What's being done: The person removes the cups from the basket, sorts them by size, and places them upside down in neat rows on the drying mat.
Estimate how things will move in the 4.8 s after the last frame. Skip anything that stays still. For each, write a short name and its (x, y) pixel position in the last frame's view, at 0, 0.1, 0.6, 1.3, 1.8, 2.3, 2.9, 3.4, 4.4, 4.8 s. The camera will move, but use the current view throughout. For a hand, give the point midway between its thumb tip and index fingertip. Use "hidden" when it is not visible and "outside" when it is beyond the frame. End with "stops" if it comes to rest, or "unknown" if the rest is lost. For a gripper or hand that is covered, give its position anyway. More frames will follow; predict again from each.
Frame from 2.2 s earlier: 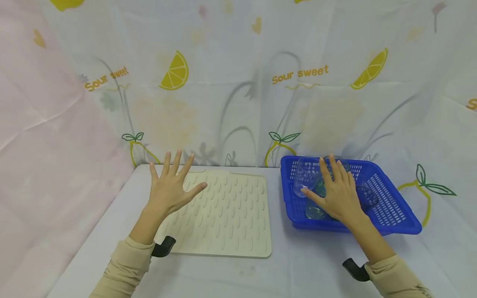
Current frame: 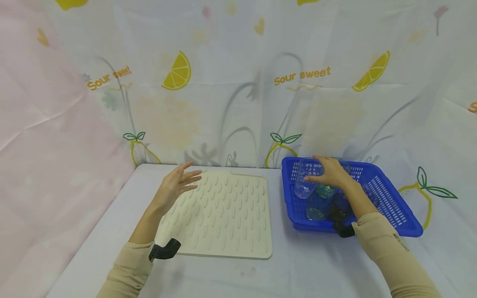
tall clear glass: (306, 178) (306, 178) (306, 178) (306, 178) (302, 179) (301, 180) (301, 176) (302, 170) (266, 183) (260, 184)
left hand: (183, 164) (184, 164) (186, 161) (202, 170) (212, 175) (216, 178) (216, 179) (217, 179) (238, 178) (244, 177)
right hand: (306, 168) (306, 168) (303, 169) (302, 167) (298, 171) (298, 174) (299, 168) (298, 158) (263, 171) (255, 173)

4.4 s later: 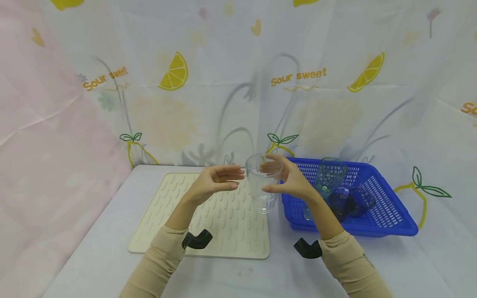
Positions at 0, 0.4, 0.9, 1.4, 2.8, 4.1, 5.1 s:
tall clear glass: (263, 183) (257, 184) (254, 188) (251, 189) (265, 182) (264, 185) (260, 186)
left hand: (235, 178) (241, 177) (246, 176) (248, 176) (236, 178) (254, 201) (246, 202)
right hand: (259, 172) (252, 173) (248, 176) (252, 178) (274, 185) (267, 162) (256, 166)

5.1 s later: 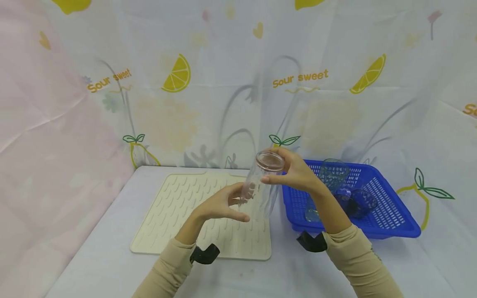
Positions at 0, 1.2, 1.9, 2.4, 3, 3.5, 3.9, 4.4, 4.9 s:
tall clear glass: (262, 186) (256, 189) (247, 192) (234, 190) (221, 186) (211, 182) (201, 181) (193, 183) (186, 185)
left hand: (248, 202) (193, 227) (131, 255) (135, 255) (135, 248) stops
right hand: (257, 167) (248, 174) (240, 177) (226, 175) (213, 170) (203, 167) (193, 166) (183, 169) (176, 171)

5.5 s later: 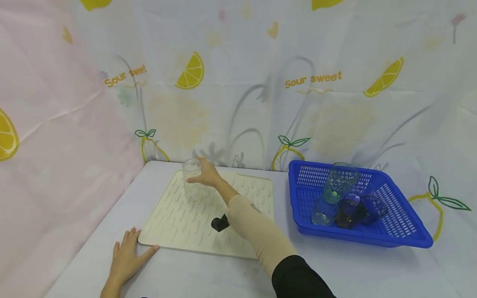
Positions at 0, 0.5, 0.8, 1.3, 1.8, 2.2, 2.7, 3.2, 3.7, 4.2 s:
right hand: (186, 169) (193, 173) (197, 175) (210, 172) (222, 169) (231, 168) (243, 166) (256, 163) (270, 166) (288, 168)

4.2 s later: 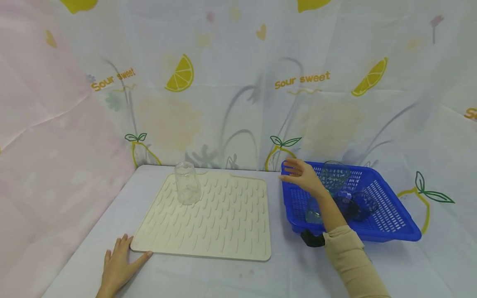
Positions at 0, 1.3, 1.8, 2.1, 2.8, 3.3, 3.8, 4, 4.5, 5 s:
right hand: (280, 168) (331, 162) (341, 162) (339, 167) (337, 171) (336, 170) (332, 169) (333, 168) (339, 157) (335, 155)

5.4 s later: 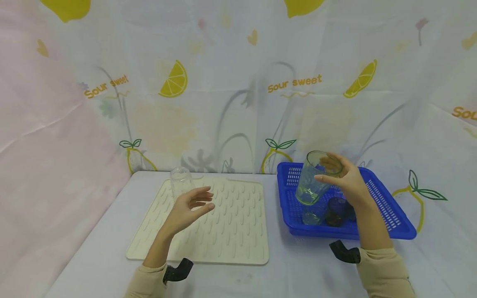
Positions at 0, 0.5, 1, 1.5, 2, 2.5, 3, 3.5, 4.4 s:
tall green glass: (316, 178) (298, 190) (276, 199) (263, 206) (258, 209) (254, 203) (250, 196) (257, 195) (259, 200)
left hand: (207, 197) (230, 192) (248, 192) (254, 196) (256, 196) (253, 188) (243, 179) (235, 196) (255, 217)
right hand: (319, 164) (298, 178) (275, 188) (260, 193) (258, 192) (248, 210) (249, 217) (279, 191) (258, 178)

